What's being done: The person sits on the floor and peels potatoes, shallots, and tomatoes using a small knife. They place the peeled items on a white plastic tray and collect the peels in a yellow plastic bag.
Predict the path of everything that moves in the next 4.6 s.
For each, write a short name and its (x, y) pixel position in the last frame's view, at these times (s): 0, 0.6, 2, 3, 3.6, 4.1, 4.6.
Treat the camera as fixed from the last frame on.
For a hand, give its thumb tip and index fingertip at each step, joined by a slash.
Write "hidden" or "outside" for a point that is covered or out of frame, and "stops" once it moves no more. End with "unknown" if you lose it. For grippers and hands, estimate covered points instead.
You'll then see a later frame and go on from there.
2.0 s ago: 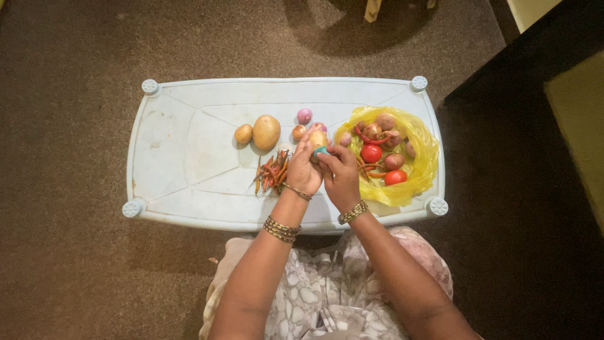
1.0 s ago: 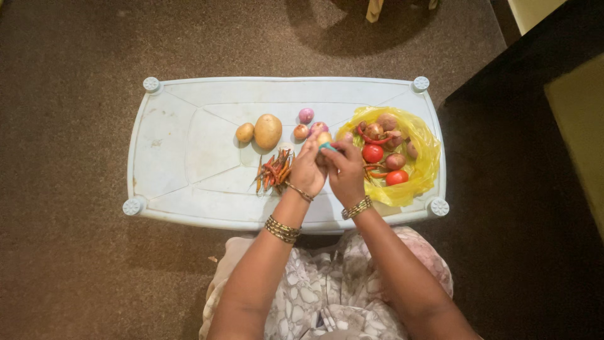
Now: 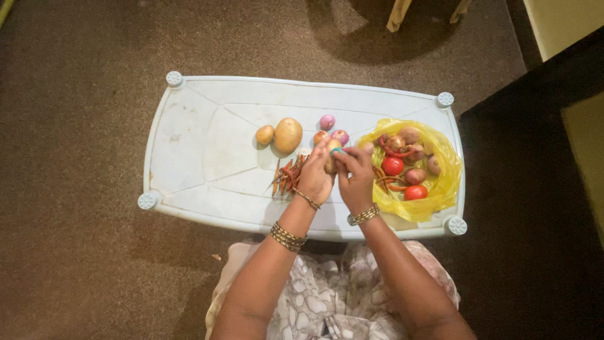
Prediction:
medium oval potato: (332, 153) (336, 159) (342, 157) (335, 150) (341, 162) (328, 147) (340, 158)
small teal scrub pad: (338, 151) (340, 146) (352, 144) (342, 151) (346, 148) (331, 155) (350, 146)
left hand: (325, 148)/(331, 135) (337, 151)/(341, 139) (336, 152)/(342, 137) (327, 147)/(334, 132) (343, 148)/(342, 135) (319, 140)/(325, 137) (332, 149)/(341, 141)
right hand: (339, 161)/(336, 154) (347, 159)/(343, 147) (355, 150)/(355, 141) (343, 159)/(343, 152) (351, 155)/(348, 147) (334, 165)/(332, 154) (353, 154)/(352, 144)

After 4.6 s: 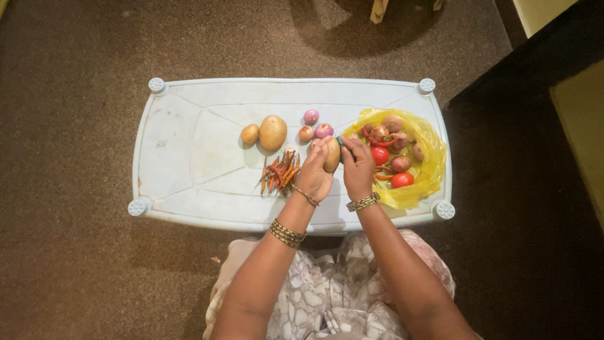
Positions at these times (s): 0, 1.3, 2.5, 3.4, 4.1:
medium oval potato: (331, 154) (324, 150) (323, 149) (330, 153) (316, 141)
small teal scrub pad: (340, 142) (329, 143) (329, 143) (339, 139) (315, 152)
left hand: (322, 146)/(331, 137) (316, 144)/(323, 131) (314, 143)/(320, 131) (320, 142)/(328, 140) (306, 140)/(314, 131)
right hand: (343, 149)/(341, 139) (333, 153)/(330, 145) (331, 154)/(329, 147) (343, 146)/(341, 139) (316, 166)/(313, 155)

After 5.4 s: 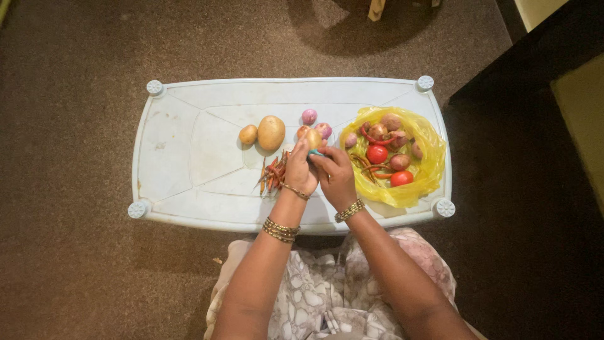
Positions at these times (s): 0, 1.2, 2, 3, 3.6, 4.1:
medium oval potato: (313, 140) (318, 147) (245, 152) (250, 163) stops
small teal scrub pad: (316, 153) (327, 143) hidden (365, 151) (352, 154) (337, 156)
pink shallot: hidden hidden hidden (351, 146) (331, 165) (321, 159)
left hand: (304, 141)/(313, 131) (308, 141)/(319, 131) (254, 155)/(238, 142) (307, 148)/(307, 141) (327, 160)/(328, 154) (321, 155)/(323, 150)
right hand: (317, 164)/(312, 155) (327, 152)/(327, 146) (370, 133)/(385, 127) (343, 157)/(360, 139) (348, 160)/(354, 145) (337, 162)/(337, 151)

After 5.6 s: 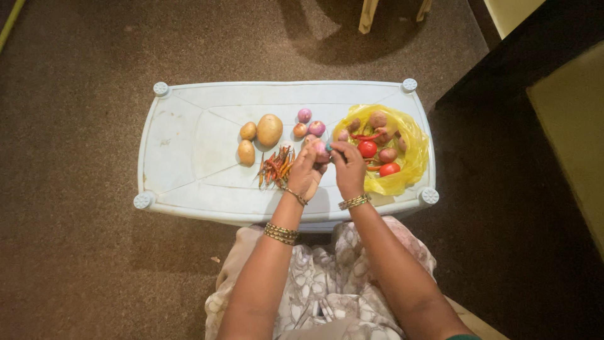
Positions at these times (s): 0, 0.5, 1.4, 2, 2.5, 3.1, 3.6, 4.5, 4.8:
small teal scrub pad: (328, 148) (327, 148) (330, 146) (327, 148) (325, 149) (315, 157) (332, 145) (321, 149) (335, 146)
left hand: (310, 147)/(318, 140) (308, 148)/(311, 144) (322, 153)/(315, 144) (315, 151)/(321, 144) (319, 153)/(317, 140) (304, 150)/(305, 140) (314, 151)/(318, 142) (316, 154)/(312, 141) (322, 159)/(321, 140)
right hand: (333, 152)/(334, 146) (332, 152)/(332, 146) (336, 152)/(333, 145) (328, 159)/(324, 151) (330, 154)/(325, 145) (315, 165)/(316, 156) (336, 148)/(332, 143) (328, 154)/(327, 149) (338, 149)/(333, 144)

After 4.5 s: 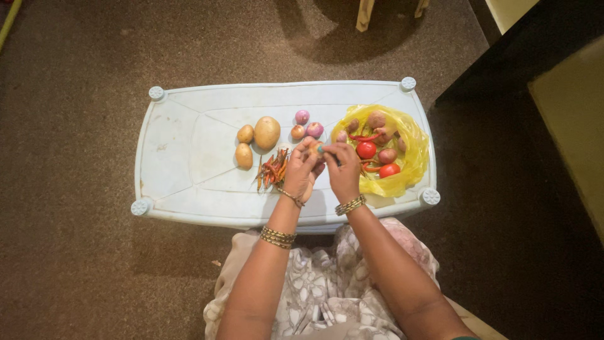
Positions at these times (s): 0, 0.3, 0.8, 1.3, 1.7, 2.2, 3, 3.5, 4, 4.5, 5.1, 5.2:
small teal scrub pad: (320, 149) (334, 146) (315, 153) (330, 146) (321, 148) (323, 148) (316, 157) (327, 145) (312, 153) (327, 146) (313, 152) (313, 153)
left hand: (315, 154)/(311, 141) (321, 159)/(319, 140) (314, 155)/(310, 139) (321, 160)/(319, 141) (316, 156)/(311, 140) (317, 162)/(312, 140) (305, 150)/(306, 140) (312, 152)/(314, 141) (299, 148)/(302, 144) (310, 152)/(317, 144) (296, 147)/(305, 144) (297, 147)/(304, 144)
right hand: (326, 154)/(325, 149) (337, 148)/(332, 144) (319, 161)/(316, 152) (335, 151)/(330, 143) (323, 158)/(319, 150) (329, 153)/(326, 147) (316, 161)/(316, 153) (331, 148)/(328, 143) (317, 159)/(317, 151) (332, 150)/(329, 144) (317, 160)/(315, 153) (317, 160)/(315, 154)

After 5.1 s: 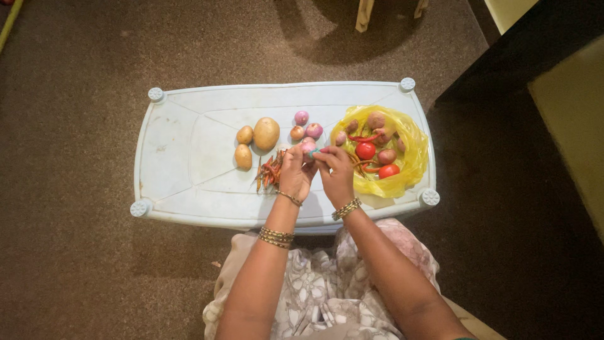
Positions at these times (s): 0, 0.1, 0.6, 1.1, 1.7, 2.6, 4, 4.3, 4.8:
small teal scrub pad: (313, 153) (313, 153) (330, 147) (318, 151) (330, 148) (327, 147) (325, 152) (312, 155) (330, 153)
pink shallot: (309, 149) (308, 149) (322, 157) (311, 152) (324, 159) (322, 158) (319, 159) (306, 151) (324, 161)
left hand: (296, 147)/(305, 145) (297, 148)/(304, 144) (310, 152)/(317, 146) (304, 147)/(307, 148) (314, 153)/(320, 144) (314, 154)/(319, 144) (312, 151)/(312, 143) (302, 148)/(306, 146) (321, 157)/(316, 148)
right hand: (317, 160)/(315, 154) (317, 160)/(315, 154) (333, 151)/(328, 145) (322, 158)/(319, 152) (334, 152)/(327, 146) (334, 151)/(330, 144) (332, 153)/(325, 149) (316, 164)/(310, 156) (335, 152)/(327, 150)

